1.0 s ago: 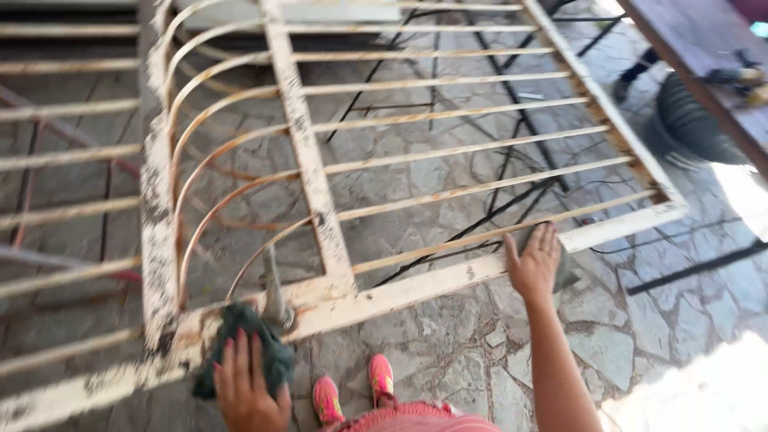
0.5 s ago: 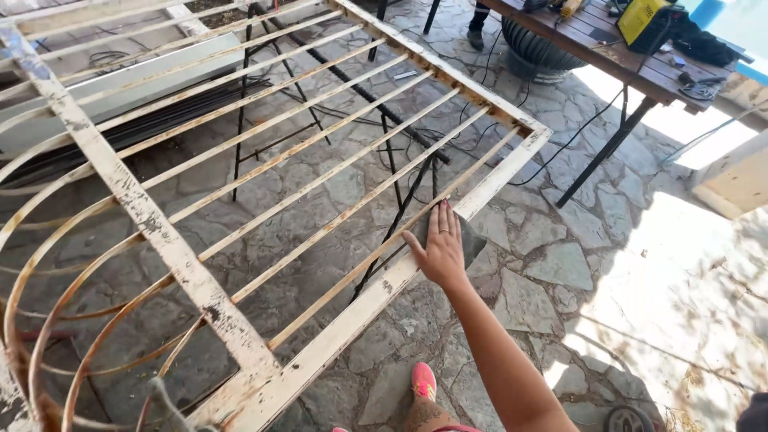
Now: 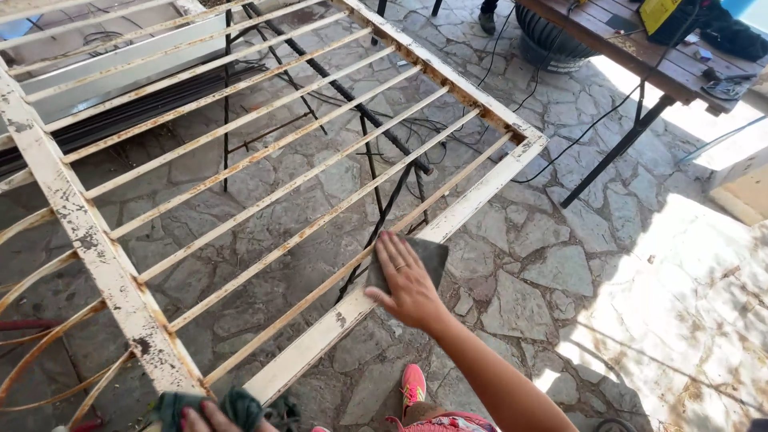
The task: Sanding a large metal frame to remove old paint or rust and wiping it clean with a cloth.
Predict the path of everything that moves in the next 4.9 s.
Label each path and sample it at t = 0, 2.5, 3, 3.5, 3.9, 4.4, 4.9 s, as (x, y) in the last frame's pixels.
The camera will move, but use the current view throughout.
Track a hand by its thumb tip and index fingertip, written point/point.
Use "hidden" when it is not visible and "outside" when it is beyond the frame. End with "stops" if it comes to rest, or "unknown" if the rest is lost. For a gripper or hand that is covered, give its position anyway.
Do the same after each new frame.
dark green cloth: (228, 412) (411, 256) (527, 157) (538, 149) (532, 153) (557, 152) (601, 143)
worn sandpaper sheet: (412, 264) (508, 110) (546, 126) (557, 124) (575, 119) (565, 130) (576, 90)
left hand: (264, 400)/(222, 392) (401, 257)/(386, 256) (549, 163)/(528, 126) (556, 165)/(546, 133) (544, 159)/(532, 128) (543, 156)/(534, 145) (624, 141)/(568, 149)
right hand: (360, 292)/(377, 242) (499, 113)/(502, 90) (548, 97)/(520, 122) (570, 89)/(544, 109) (590, 84)/(567, 97) (567, 127)/(562, 129) (593, 77)/(571, 64)

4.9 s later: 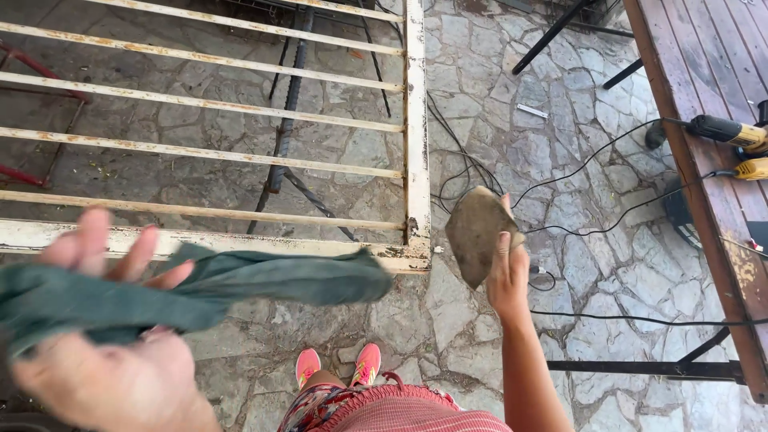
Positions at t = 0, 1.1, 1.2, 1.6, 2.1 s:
dark green cloth: (192, 288) (321, 248) (324, 244) (352, 251) (291, 248)
worn sandpaper sheet: (479, 234) (487, 260) (484, 260) (492, 269) (487, 272)
left hand: (35, 294)/(74, 245) (351, 302)/(344, 206) (337, 294)/(335, 216) (356, 273)/(379, 247) (263, 268)/(289, 242)
right hand: (501, 234)/(506, 200) (505, 260)/(512, 226) (503, 260)/(506, 227) (508, 270)/(515, 237) (512, 272)/(510, 300)

